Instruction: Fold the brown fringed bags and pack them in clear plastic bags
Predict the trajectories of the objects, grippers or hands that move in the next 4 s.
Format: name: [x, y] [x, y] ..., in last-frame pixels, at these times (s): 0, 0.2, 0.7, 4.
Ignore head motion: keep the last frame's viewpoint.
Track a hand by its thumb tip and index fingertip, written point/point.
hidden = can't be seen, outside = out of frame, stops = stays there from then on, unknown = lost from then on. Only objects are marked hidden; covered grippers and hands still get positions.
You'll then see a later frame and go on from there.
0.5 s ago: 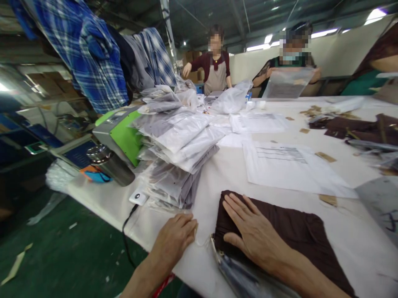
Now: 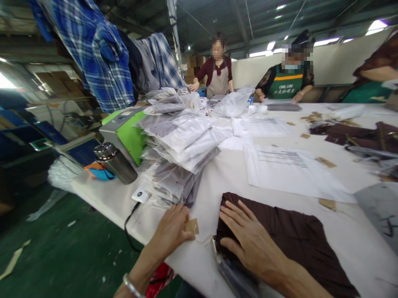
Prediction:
brown fringed bag with tag: [286, 244] [286, 244] [282, 243] [274, 218]
left hand: [189, 232]/[188, 224] [186, 232]/[187, 225] [213, 216]/[213, 202] unknown
right hand: [222, 239]/[217, 215] [220, 235]/[211, 220] [225, 219]/[225, 226] unknown

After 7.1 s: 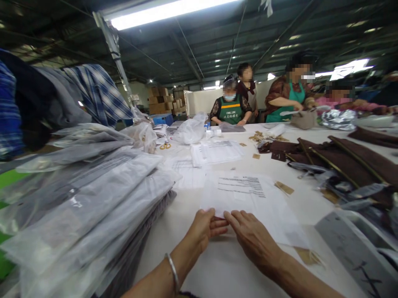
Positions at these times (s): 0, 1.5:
clear plastic bag with printed text: [249, 203] [240, 212]
left hand: [215, 209]/[217, 212] [225, 192]/[225, 200]
right hand: [240, 227]/[226, 219] [226, 199]/[234, 199]

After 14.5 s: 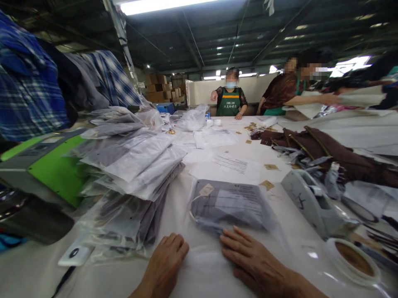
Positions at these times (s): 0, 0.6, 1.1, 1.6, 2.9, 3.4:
clear plastic bag with printed text: [230, 221] [230, 220] [230, 221] [231, 222] [230, 211] [234, 215]
left hand: [178, 253]/[188, 253] [201, 253]/[209, 244] [218, 270]/[227, 246] [213, 259]/[218, 253] [192, 238]/[196, 238] [186, 203]/[189, 208]
right hand: [239, 271]/[224, 259] [238, 271]/[226, 242] [241, 291]/[229, 241] [292, 279]/[271, 236] [283, 243]/[277, 243] [279, 217]/[280, 228]

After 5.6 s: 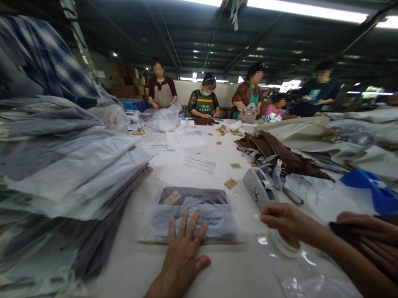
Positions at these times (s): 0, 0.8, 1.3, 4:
brown fringed bag with tag: [195, 213] [191, 213] [189, 211] [134, 236]
clear plastic bag with printed text: [195, 215] [190, 215] [188, 214] [134, 239]
strip of clear tape: [262, 211] [213, 199] hidden hidden
left hand: [199, 251]/[207, 223] [202, 261]/[208, 224] [200, 250]/[207, 224] outside
right hand: [250, 219]/[253, 222] [213, 194]/[210, 186] [280, 194]/[281, 194] [117, 232]/[112, 198]

